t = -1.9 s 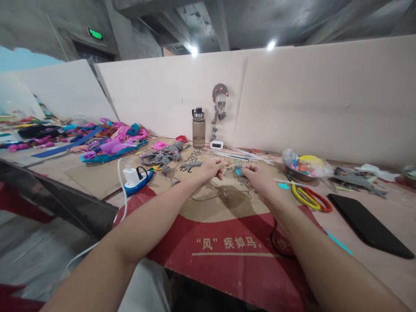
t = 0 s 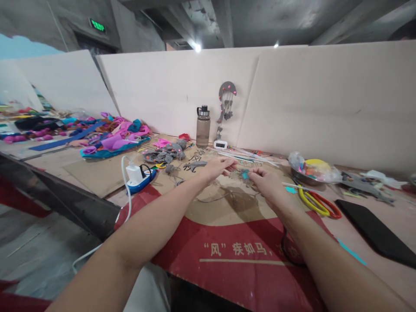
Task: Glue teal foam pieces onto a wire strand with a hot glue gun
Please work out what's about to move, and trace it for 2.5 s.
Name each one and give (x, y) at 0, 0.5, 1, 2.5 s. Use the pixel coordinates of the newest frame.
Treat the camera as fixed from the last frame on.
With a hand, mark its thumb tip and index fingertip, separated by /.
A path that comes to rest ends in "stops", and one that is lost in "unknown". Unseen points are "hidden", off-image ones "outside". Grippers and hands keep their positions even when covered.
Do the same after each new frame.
teal foam piece on a thin wire strand: (245, 175) (243, 175) (240, 176) (227, 160)
left hand: (236, 159)/(238, 166) (242, 173)/(244, 172) (239, 174)/(240, 174) (225, 157)/(225, 158)
right hand: (247, 174)/(248, 176) (246, 175)/(246, 177) (243, 174)/(242, 176) (262, 181)/(266, 186)

